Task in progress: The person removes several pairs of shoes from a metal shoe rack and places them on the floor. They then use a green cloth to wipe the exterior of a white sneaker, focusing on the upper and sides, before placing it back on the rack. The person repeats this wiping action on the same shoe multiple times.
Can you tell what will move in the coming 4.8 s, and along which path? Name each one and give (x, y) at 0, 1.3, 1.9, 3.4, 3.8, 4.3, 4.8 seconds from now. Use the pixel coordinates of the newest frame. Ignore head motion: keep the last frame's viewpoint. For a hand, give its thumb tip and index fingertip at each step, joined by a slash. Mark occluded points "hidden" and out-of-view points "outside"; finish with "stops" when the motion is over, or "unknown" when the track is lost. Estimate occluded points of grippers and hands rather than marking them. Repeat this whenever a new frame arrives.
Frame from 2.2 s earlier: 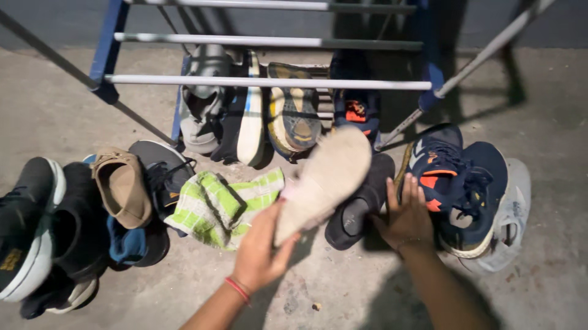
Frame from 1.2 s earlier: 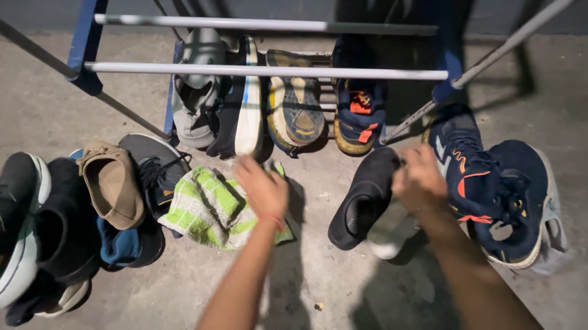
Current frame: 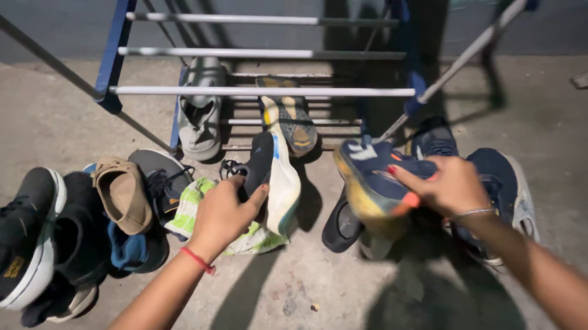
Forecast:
black sneaker with white and blue sole: (271, 174) (398, 184) (396, 182) (388, 171) (388, 169) (385, 171) (406, 160)
navy sneaker with orange accents: (381, 179) (498, 167) (499, 192) (482, 196) stops
navy sneaker with yellow logo: (290, 115) (290, 115) (290, 115) (303, 147) (302, 194) (292, 192) (292, 192)
grayish white sneaker: (200, 110) (200, 110) (200, 110) (200, 110) (200, 110) (193, 119) (333, 169)
left hand: (267, 187)/(249, 189) (368, 245)/(389, 205) (354, 252)/(372, 214) (312, 190)/(294, 170) (301, 197)/(289, 225) (206, 153)/(201, 148) (331, 227)/(331, 214)
right hand: (397, 174)/(414, 179) (528, 219)/(564, 173) (493, 201)/(523, 179) (356, 217)/(366, 169) stops

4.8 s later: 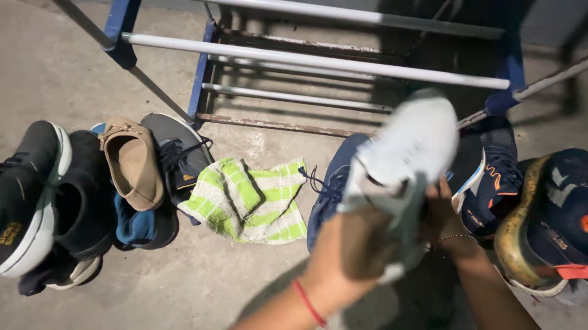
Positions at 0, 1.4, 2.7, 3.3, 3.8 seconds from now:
black sneaker with white and blue sole: (464, 165) (433, 200) stops
grayish white sneaker: (400, 174) (395, 200) hidden hidden hidden
green and white checked cloth: (246, 202) (347, 200) hidden hidden hidden
left hand: (383, 243)/(383, 226) (293, 179)/(295, 154) unknown
right hand: (396, 223)/(414, 172) (405, 225)/(400, 240) unknown

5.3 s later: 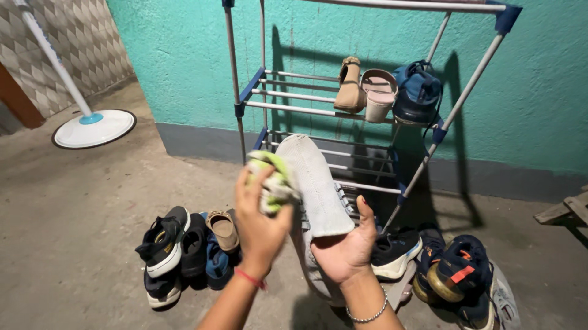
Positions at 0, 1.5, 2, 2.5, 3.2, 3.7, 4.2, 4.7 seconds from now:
grayish white sneaker: (317, 206) (315, 225) (288, 188) (299, 181) (327, 237) (390, 241) (381, 235) (381, 235)
green and white checked cloth: (274, 182) (297, 183) (314, 198) (324, 205) (291, 194) (325, 212) (288, 144) (348, 156)
pink sandal with wide strap: (379, 93) (379, 93) (379, 93) (379, 93) (379, 93) (379, 93) (379, 93) (375, 79)
left hand: (286, 200)/(270, 167) (294, 215)/(303, 176) (311, 236)/(326, 202) (325, 243)/(339, 204) (294, 220)/(295, 192) (324, 234)/(332, 208) (353, 121)/(336, 119) (355, 124)/(335, 115)
right hand: (362, 196)/(319, 184) (373, 204)/(313, 195) (336, 213)/(315, 199) (316, 228)/(306, 223) (329, 228)/(322, 218) (421, 217)/(407, 221) (368, 133)/(374, 94) (374, 129)/(388, 109)

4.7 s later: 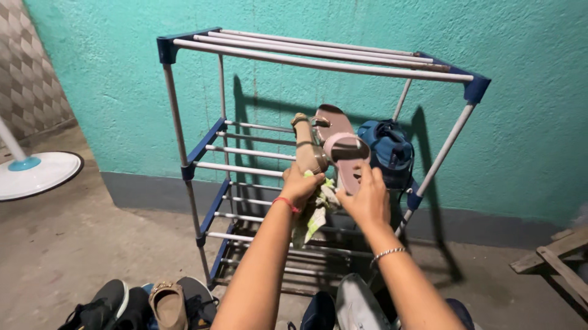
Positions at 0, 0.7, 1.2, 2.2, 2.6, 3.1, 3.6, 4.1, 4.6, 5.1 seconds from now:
grayish white sneaker: (358, 305) (358, 305) (358, 305) (358, 305) (358, 305) (358, 305) (360, 326) (361, 325) (332, 318) (301, 317)
green and white checked cloth: (315, 211) outside outside (247, 294) outside outside outside outside outside outside
tan loafer: (307, 147) (238, 272) (242, 320) outside outside outside outside hidden hidden hidden
pink sandal with wide strap: (342, 147) (282, 263) (272, 322) outside stops
blue sneaker stacked with dark shoe: (387, 151) (387, 151) (387, 151) (368, 170) (272, 245) (251, 329) (239, 327) (251, 326) (230, 317) (227, 314)
left hand: (321, 176)/(299, 165) (255, 324)/(255, 311) outside/(243, 328) (252, 268)/(246, 258) (208, 305)/(205, 295) outside outside outside outside outside
right hand: (342, 189)/(357, 167) (312, 303)/(319, 289) (282, 323)/(310, 298) (334, 234)/(352, 230) (275, 324)/(294, 319) outside outside outside outside/(354, 320) (334, 312)/(318, 302)

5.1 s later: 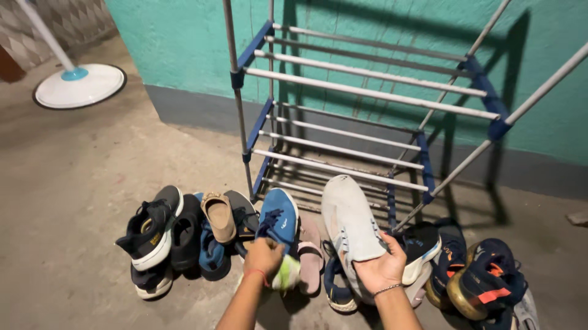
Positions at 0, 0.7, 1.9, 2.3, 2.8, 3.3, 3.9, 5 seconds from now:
grayish white sneaker: (354, 231) (337, 221) (317, 137) (392, 266) (377, 204) (390, 226) (379, 225) (435, 260)
green and white checked cloth: (283, 273) (326, 142) (347, 146) (336, 71) (318, 80) (322, 53) (301, 45) (328, 113)
blue sneaker stacked with dark shoe: (277, 225) outside stops
left hand: (284, 246)/(279, 246) (347, 136)/(335, 119) (368, 206)/(397, 146) (325, 141)/(365, 76) (323, 115)/(338, 82) (312, 97)/(331, 54) (307, 130)/(310, 54) (316, 173)/(323, 110)
right hand: (384, 233)/(367, 223) (398, 183)/(340, 159) (453, 160)/(345, 135) (378, 165)/(330, 155) (323, 194)/(319, 213) (330, 196)/(321, 195) (347, 207)/(334, 189) (523, 194)/(382, 145)

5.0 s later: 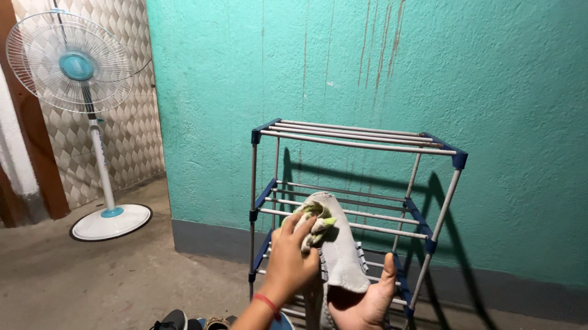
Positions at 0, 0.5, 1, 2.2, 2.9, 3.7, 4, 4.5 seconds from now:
grayish white sneaker: (338, 252) (341, 246) (338, 242) (328, 221) (292, 188) (321, 258) (331, 280) (341, 300)
green and white checked cloth: (314, 223) (305, 209) (304, 233) (300, 189) (315, 183) (308, 217) (311, 241) (301, 268)
left hand: (310, 252)/(312, 221) (304, 234)/(298, 203) (303, 262)/(301, 230) (307, 221)/(303, 185) (316, 218)/(323, 185) (303, 237)/(302, 215) (311, 269)/(318, 246) (325, 297)/(324, 289)
right hand: (392, 253)/(340, 237) (403, 249)/(341, 234) (396, 247)/(340, 233) (372, 205)/(319, 198) (347, 188)/(293, 195) (339, 232)/(314, 232) (305, 291)/(299, 277) (300, 316)/(296, 298)

